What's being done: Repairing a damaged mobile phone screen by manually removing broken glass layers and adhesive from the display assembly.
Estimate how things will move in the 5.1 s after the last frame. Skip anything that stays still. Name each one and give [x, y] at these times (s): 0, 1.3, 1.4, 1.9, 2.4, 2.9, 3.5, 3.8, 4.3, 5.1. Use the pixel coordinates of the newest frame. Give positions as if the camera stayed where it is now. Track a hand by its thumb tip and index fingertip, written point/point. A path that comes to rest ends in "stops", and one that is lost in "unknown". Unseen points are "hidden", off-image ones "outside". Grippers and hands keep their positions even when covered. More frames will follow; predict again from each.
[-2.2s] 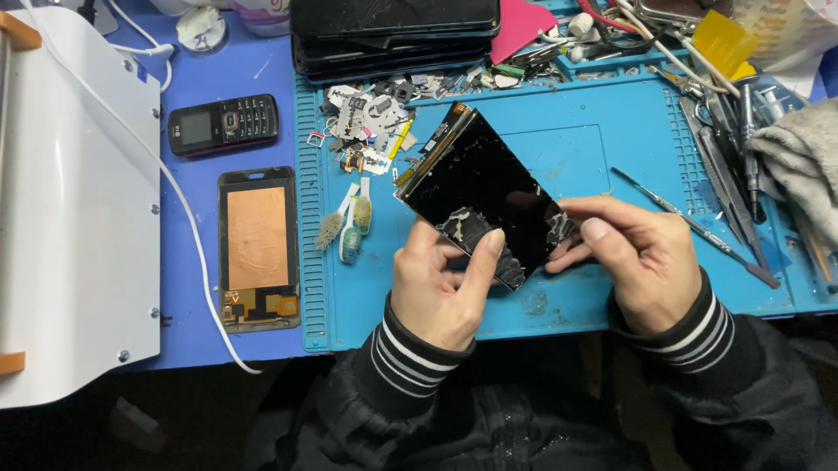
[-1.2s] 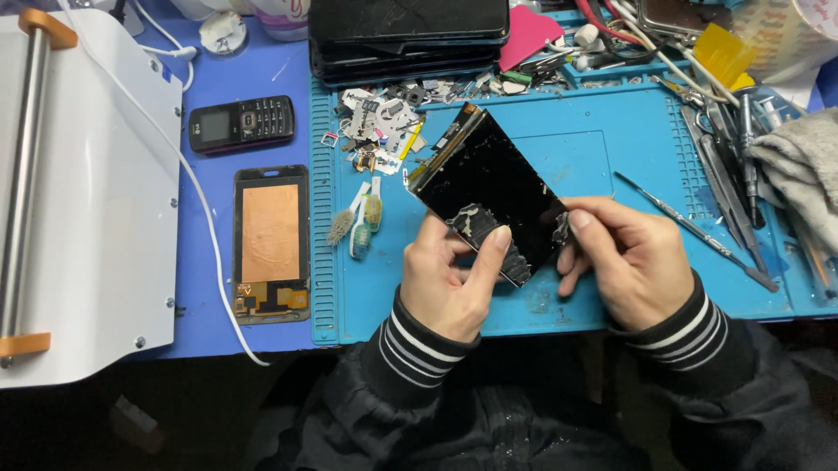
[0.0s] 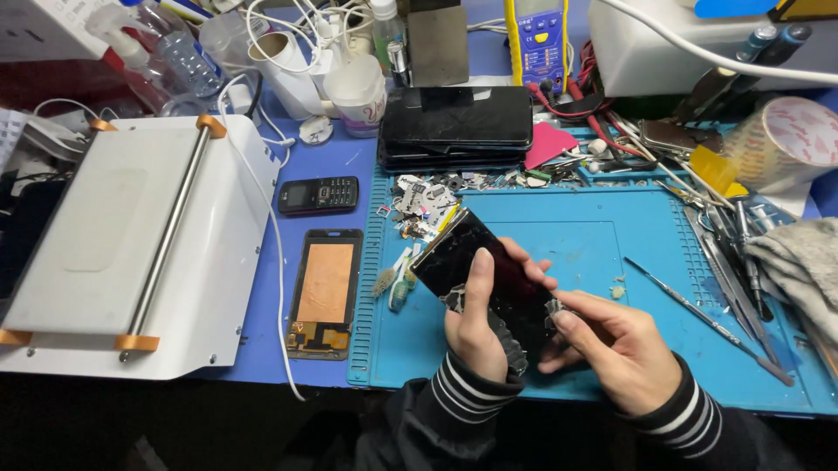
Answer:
black phone display panel: [486, 288] [488, 297] [489, 295] [493, 292] [493, 291] [499, 292] [508, 292] [497, 290] [502, 290] [493, 295]
left hand: [478, 255]/[520, 254] [490, 262]/[519, 267] [491, 261]/[521, 267] [499, 259]/[529, 270] [505, 260]/[539, 276] [517, 267]/[539, 264] [532, 271]/[544, 263] [523, 267]/[541, 266] [529, 268]/[539, 265] [516, 267]/[537, 272]
right hand: [567, 323]/[544, 293] [570, 313]/[553, 303] [549, 315]/[548, 314] [560, 312]/[551, 314] [580, 311]/[555, 309] [576, 322]/[552, 306] [563, 303]/[553, 304] [567, 322]/[553, 301] [574, 320]/[563, 307] [564, 321]/[552, 316]

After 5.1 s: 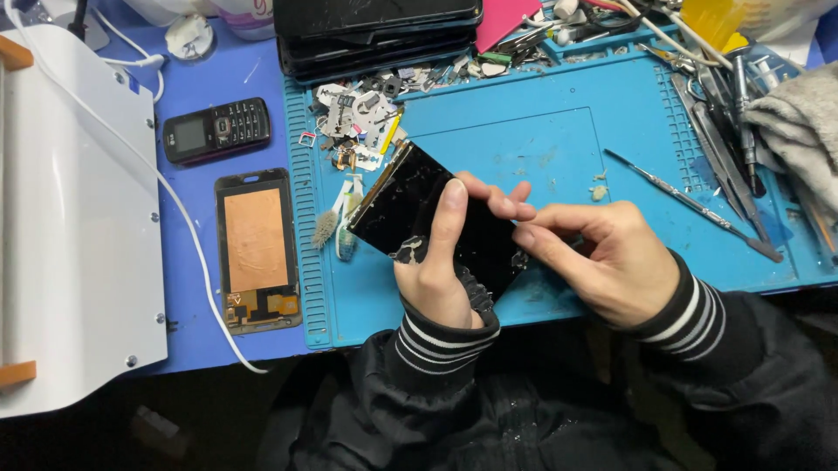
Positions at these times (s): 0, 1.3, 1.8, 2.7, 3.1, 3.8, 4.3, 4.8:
left hand: [460, 190]/[488, 193] [445, 189]/[480, 195] [445, 190]/[481, 193] [453, 194]/[479, 192] [443, 191]/[478, 195] stops
right hand: [528, 242]/[515, 237] [537, 258]/[520, 248] [534, 255]/[520, 251] [516, 239]/[502, 230] [540, 260]/[508, 241] [540, 257]/[544, 286] [538, 256]/[538, 280] [532, 256]/[533, 277]

